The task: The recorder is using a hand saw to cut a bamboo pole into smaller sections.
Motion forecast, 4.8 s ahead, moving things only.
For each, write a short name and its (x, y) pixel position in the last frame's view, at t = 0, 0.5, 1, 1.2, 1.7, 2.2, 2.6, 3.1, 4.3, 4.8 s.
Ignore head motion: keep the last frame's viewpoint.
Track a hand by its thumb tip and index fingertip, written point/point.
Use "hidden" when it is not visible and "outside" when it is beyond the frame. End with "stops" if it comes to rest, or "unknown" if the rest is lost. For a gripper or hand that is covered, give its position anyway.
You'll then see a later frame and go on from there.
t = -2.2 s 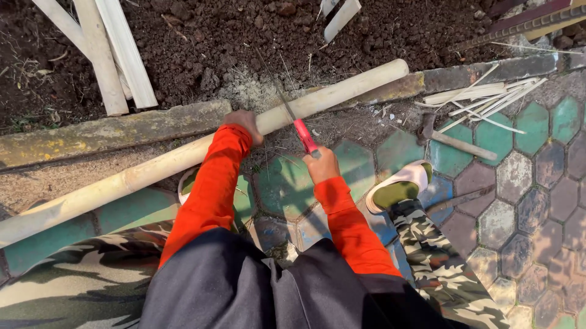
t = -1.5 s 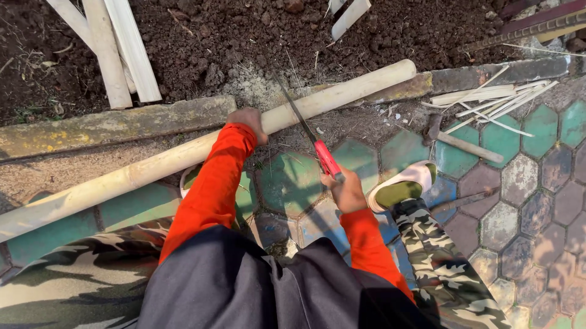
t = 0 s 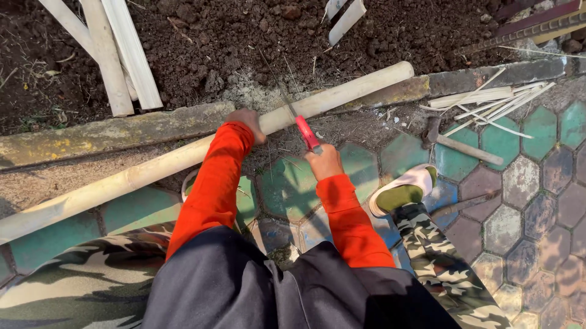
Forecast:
hand saw with red handle: (301, 122) (306, 126) (316, 144) (309, 132) (308, 135) (314, 135) (308, 126) (308, 132) (323, 147) (316, 143)
right hand: (308, 155)/(314, 155) (310, 158)/(317, 158) (321, 174)/(325, 169) (313, 162)/(319, 161) (313, 164)/(319, 163) (317, 163)/(323, 163) (313, 161)/(321, 163) (310, 162)/(317, 162) (323, 176)/(326, 171) (316, 170)/(320, 169)

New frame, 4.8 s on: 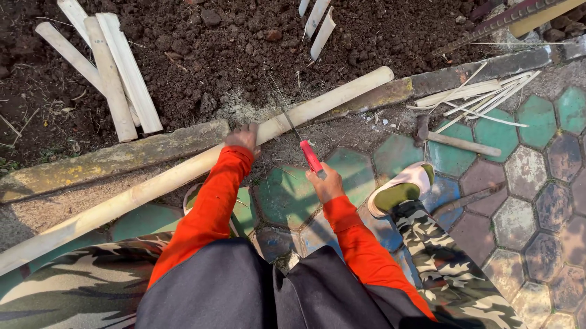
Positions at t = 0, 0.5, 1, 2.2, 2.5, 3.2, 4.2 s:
hand saw with red handle: (305, 146) (309, 160) (310, 158) (304, 147) (296, 137) (301, 148) (287, 134)
left hand: (257, 154)/(246, 131) (250, 141)/(246, 129) stops
right hand: (307, 171)/(313, 171) (314, 185)/(317, 180) (315, 183)/(320, 180) (312, 176)/(316, 171) (302, 163)/(308, 162) (305, 171)/(311, 170) (299, 158)/(307, 160)

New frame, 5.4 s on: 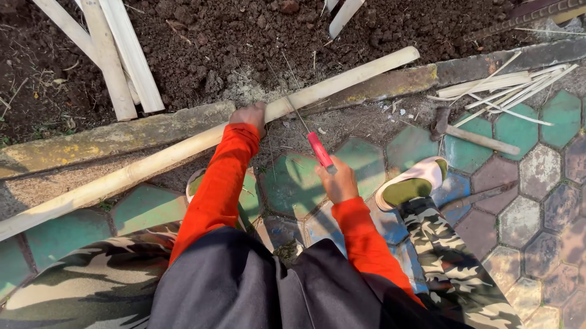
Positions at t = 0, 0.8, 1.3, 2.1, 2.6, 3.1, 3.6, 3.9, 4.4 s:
hand saw with red handle: (312, 138) (314, 146) (315, 145) (319, 148) (321, 143) (317, 141) (304, 124) (318, 145) (313, 137)
right hand: (314, 166)/(322, 164) (316, 173)/(321, 171) (319, 172)/(322, 167) (321, 176)/(325, 168) (322, 172)/(325, 164) (320, 170)/(323, 166) (311, 156)/(317, 157) (322, 172)/(326, 165) (317, 166)/(323, 163)

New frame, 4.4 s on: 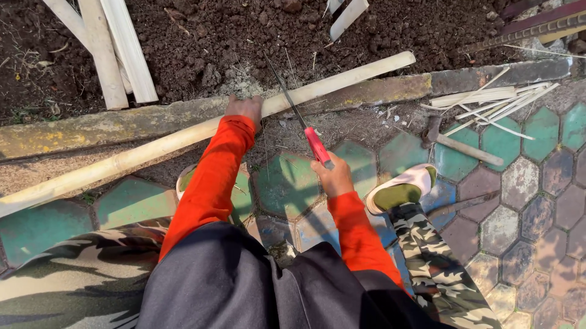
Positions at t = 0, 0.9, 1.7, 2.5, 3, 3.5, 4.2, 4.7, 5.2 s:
hand saw with red handle: (309, 133) (303, 123) (313, 137) (311, 134) (313, 133) (307, 126) (300, 111) (310, 131) (315, 137)
right hand: (312, 162)/(318, 159) (307, 155)/(315, 154) (316, 165)/(319, 161) (314, 163)/(318, 156) (315, 163)/(319, 159) (309, 156)/(314, 156) (303, 142)/(308, 139) (311, 160)/(315, 158) (316, 162)/(319, 155)

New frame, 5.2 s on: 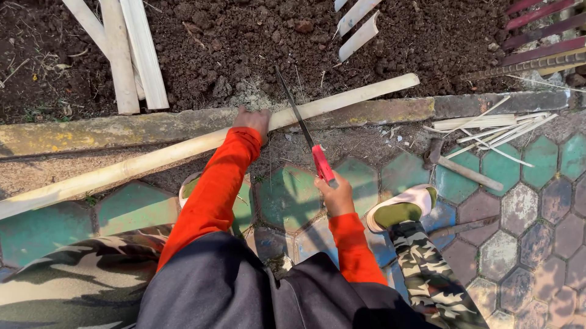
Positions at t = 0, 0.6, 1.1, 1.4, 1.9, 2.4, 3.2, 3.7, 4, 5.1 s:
hand saw with red handle: (317, 151) (301, 125) (304, 120) (314, 148) (308, 132) (301, 118) (313, 138) (307, 127) (318, 147) (302, 116)
right hand: (317, 175)/(320, 168) (303, 153)/(309, 149) (304, 151)/(309, 150) (313, 173)/(316, 171) (311, 164)/(317, 168) (304, 149)/(310, 143) (314, 166)/(319, 163) (311, 159)/(314, 157) (319, 174)/(322, 169) (304, 144)/(311, 139)

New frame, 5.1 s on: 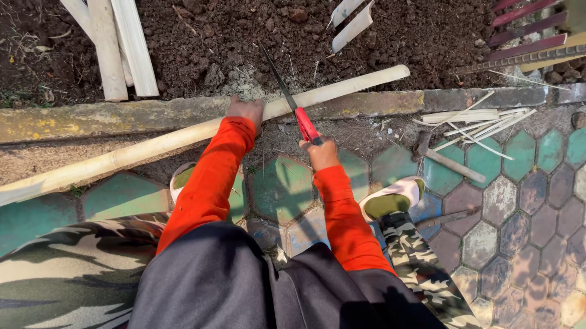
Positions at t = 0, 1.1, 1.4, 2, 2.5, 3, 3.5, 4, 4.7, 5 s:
hand saw with red handle: (300, 114) (313, 138) (301, 115) (318, 146) (312, 139) (298, 120) (295, 124) (300, 115) (315, 127) (316, 127)
long split bamboo pole: (189, 135) (189, 139) (187, 136) (188, 137) (186, 133) (176, 134) (193, 126) (166, 131) (189, 131) (190, 126)
left hand: (254, 121)/(256, 109) (254, 122)/(256, 110) (251, 120)/(253, 109) (248, 120)/(252, 109) (249, 119)/(252, 109) (252, 122)/(254, 109) (250, 120)/(246, 94) (227, 115)/(227, 98) (235, 137)/(234, 105) (234, 136)/(234, 103)
right hand: (302, 142)/(309, 137) (315, 169)/(317, 165) (304, 144)/(309, 140) (321, 176)/(323, 166) (316, 169)/(320, 168) (299, 151)/(306, 155) (293, 153)/(301, 152) (298, 143)/(303, 141) (309, 153)/(314, 152) (311, 153)/(315, 152)

